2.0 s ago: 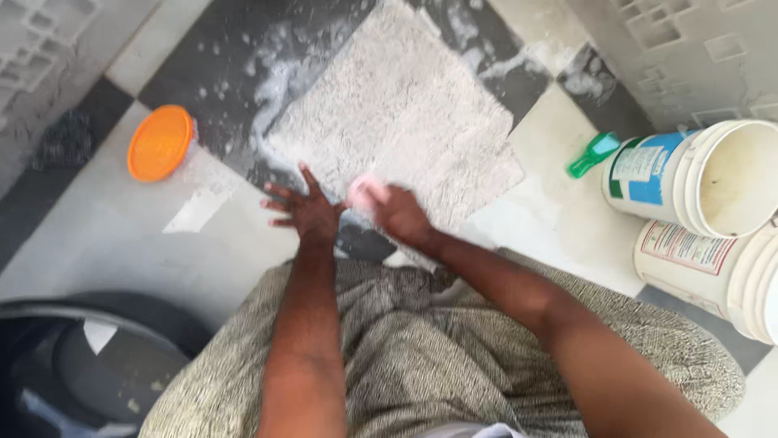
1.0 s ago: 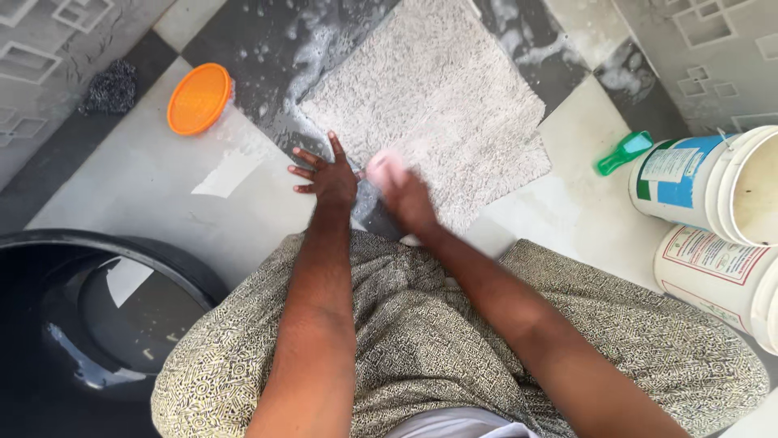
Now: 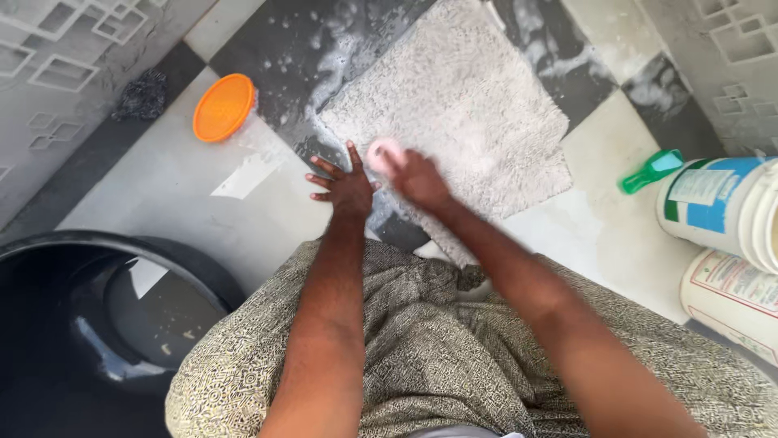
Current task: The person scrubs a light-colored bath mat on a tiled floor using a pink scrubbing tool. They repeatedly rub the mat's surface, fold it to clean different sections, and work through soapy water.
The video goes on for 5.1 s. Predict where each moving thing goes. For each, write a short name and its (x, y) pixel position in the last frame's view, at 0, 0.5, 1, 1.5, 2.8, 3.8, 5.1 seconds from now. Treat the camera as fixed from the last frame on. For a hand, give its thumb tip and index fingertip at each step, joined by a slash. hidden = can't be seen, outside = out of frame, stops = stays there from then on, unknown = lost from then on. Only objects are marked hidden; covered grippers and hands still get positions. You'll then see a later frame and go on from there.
pink scrub brush: (388, 157) (423, 157) (440, 148) (467, 117) (531, 80) (521, 43) (417, 151)
right hand: (402, 161)/(409, 147) (424, 173)/(431, 162) (429, 173)/(437, 162) (436, 149)/(450, 131) (511, 96)/(521, 81) (499, 71)/(503, 47) (432, 146)/(431, 136)

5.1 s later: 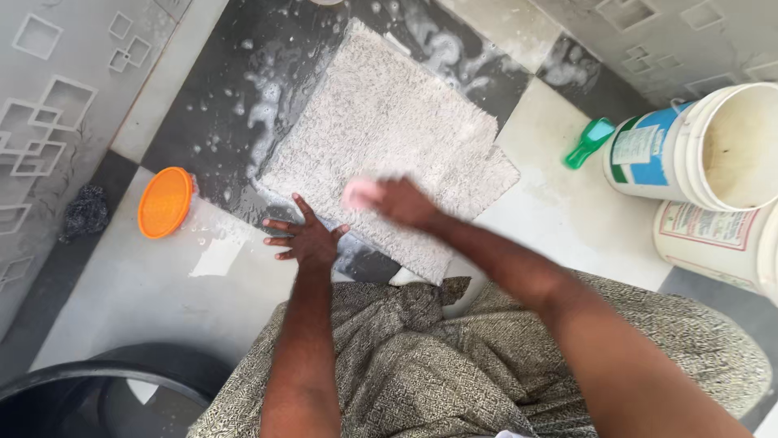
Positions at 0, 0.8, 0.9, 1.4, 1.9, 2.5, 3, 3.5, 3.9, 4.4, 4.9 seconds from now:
pink scrub brush: (363, 195) (422, 79) (386, 129) (432, 110) (429, 125) (363, 216) (366, 209) (399, 161) (389, 164) (424, 126) (403, 131)
right hand: (375, 187)/(373, 177) (409, 106)/(422, 91) (381, 140)/(389, 126) (426, 128)/(429, 104) (422, 143)/(425, 121) (373, 223)/(372, 201) (374, 214)/(378, 195) (390, 182)/(393, 166) (405, 168)/(397, 161) (431, 137)/(431, 132) (404, 143)/(406, 141)

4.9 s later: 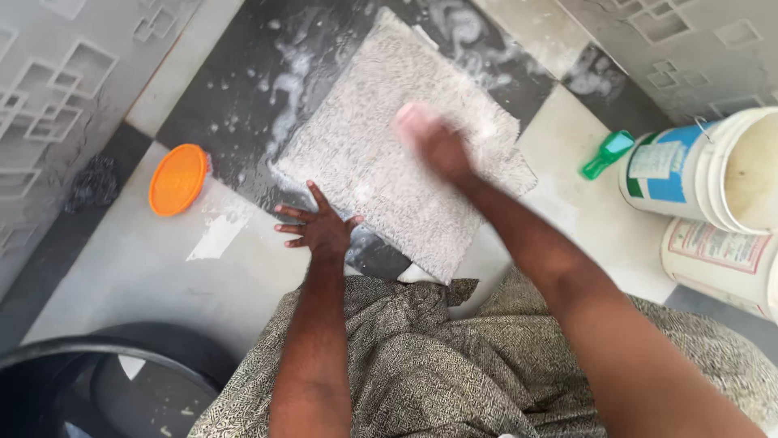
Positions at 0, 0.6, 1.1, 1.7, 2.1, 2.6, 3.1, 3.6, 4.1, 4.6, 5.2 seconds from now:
pink scrub brush: (416, 123) (393, 154) (447, 123) (438, 123) (455, 113) (413, 168) (504, 154) (555, 183) (525, 185) (467, 182) (474, 142)
light shaggy bath mat: (402, 144) (397, 148) (395, 143) (394, 143) (396, 145) (398, 144) (397, 145) (405, 136) (385, 147) (367, 149) (373, 149)
left hand: (361, 216)/(305, 183) (357, 215)/(301, 183) (358, 212)/(301, 179) (357, 213)/(301, 178) (356, 214)/(301, 180) (358, 214)/(303, 179) (360, 209)/(304, 179) (345, 153)/(331, 158) (262, 95)/(251, 92) (314, 162)/(252, 168) (358, 211)/(328, 187)
right hand: (416, 135)/(418, 133) (389, 176)/(397, 147) (439, 140)/(442, 121) (421, 145)/(425, 122) (462, 120)/(459, 106) (408, 185)/(414, 160) (493, 180)/(507, 148) (542, 212)/(564, 175) (518, 208)/(542, 172) (460, 203)/(476, 172) (481, 160)/(482, 134)

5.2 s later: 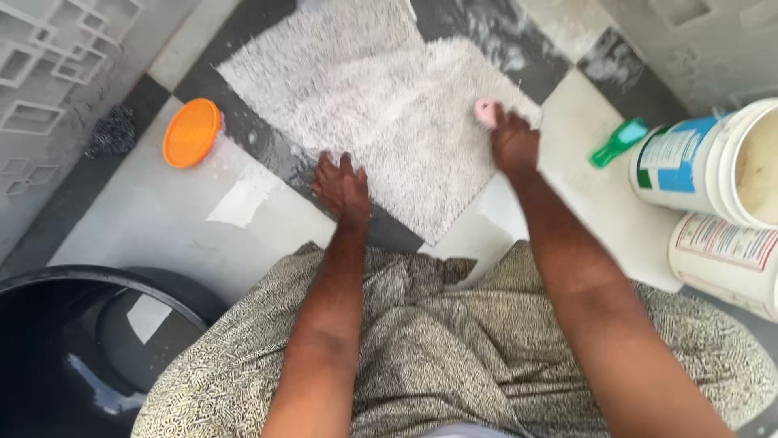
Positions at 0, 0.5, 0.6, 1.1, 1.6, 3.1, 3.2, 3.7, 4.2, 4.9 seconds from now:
pink scrub brush: (490, 114) (354, 175) (349, 177) (354, 175) (380, 144) (403, 120) (451, 66) (470, 57) (417, 114) (361, 172)
light shaggy bath mat: (389, 112) (377, 108) (374, 106) (367, 97) (373, 100) (369, 107) (370, 102) (372, 103) (370, 103) (369, 111)
left hand: (370, 175)/(343, 149) (363, 199)/(311, 149) (361, 195)/(312, 149) (360, 192)/(306, 145) (359, 188)/(309, 141) (358, 190)/(305, 145) (360, 189)/(308, 144) (360, 188)/(308, 143) (359, 189)/(308, 143) (352, 199)/(310, 146)
right hand: (495, 133)/(498, 107) (361, 197)/(354, 164) (358, 200)/(346, 168) (361, 197)/(354, 167) (385, 162)/(380, 136) (403, 125)/(410, 115) (431, 85)/(438, 71) (456, 70)/(467, 43) (415, 125)/(428, 122) (364, 183)/(369, 157)

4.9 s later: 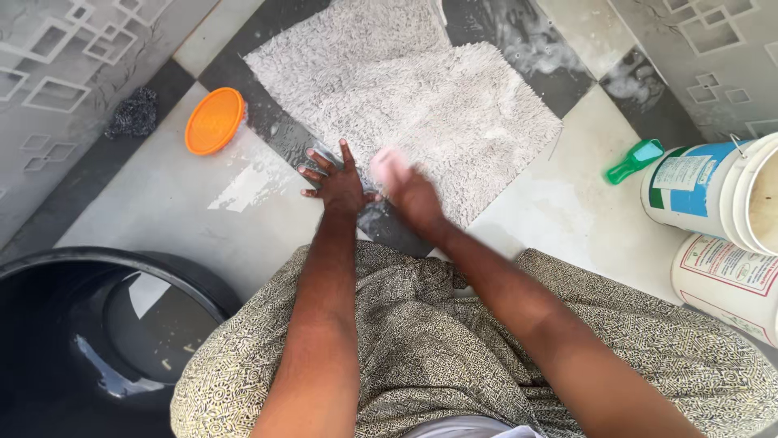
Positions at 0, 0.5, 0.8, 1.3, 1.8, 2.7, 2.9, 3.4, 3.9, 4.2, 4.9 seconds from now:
pink scrub brush: (390, 168) (394, 179) (470, 106) (473, 86) (413, 125) (483, 85) (382, 159) (367, 164) (379, 171) (425, 127) (393, 171)
right hand: (393, 179)/(398, 153) (399, 199)/(390, 173) (457, 122)/(452, 126) (463, 113)/(473, 86) (428, 104)/(421, 107) (466, 113)/(476, 90) (401, 156)/(394, 141) (379, 162)/(375, 156) (394, 174)/(399, 159) (418, 148)/(428, 134) (389, 190)/(390, 168)

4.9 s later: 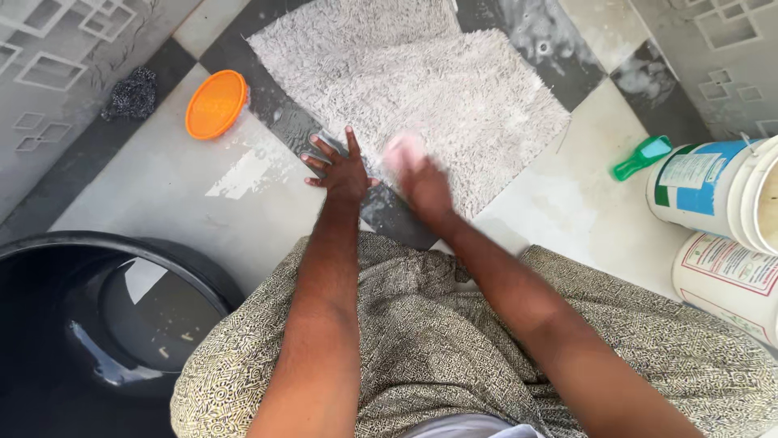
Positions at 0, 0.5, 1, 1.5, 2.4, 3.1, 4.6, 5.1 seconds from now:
pink scrub brush: (405, 153) (394, 175) (414, 145) (496, 70) (504, 56) (394, 146) (493, 81) (528, 59)
left hand: (374, 174)/(347, 127) (376, 162)/(348, 124) (383, 164)/(346, 122) (385, 162)/(345, 120) (385, 164)/(346, 123) (382, 169)/(345, 125) (384, 163)/(343, 122) (384, 162)/(343, 121)
right hand: (401, 172)/(402, 151) (408, 169)/(413, 171) (426, 148)/(428, 142) (497, 87)/(500, 68) (475, 84)/(488, 59) (391, 169)/(395, 143) (473, 97)/(482, 73) (500, 70)/(519, 57)

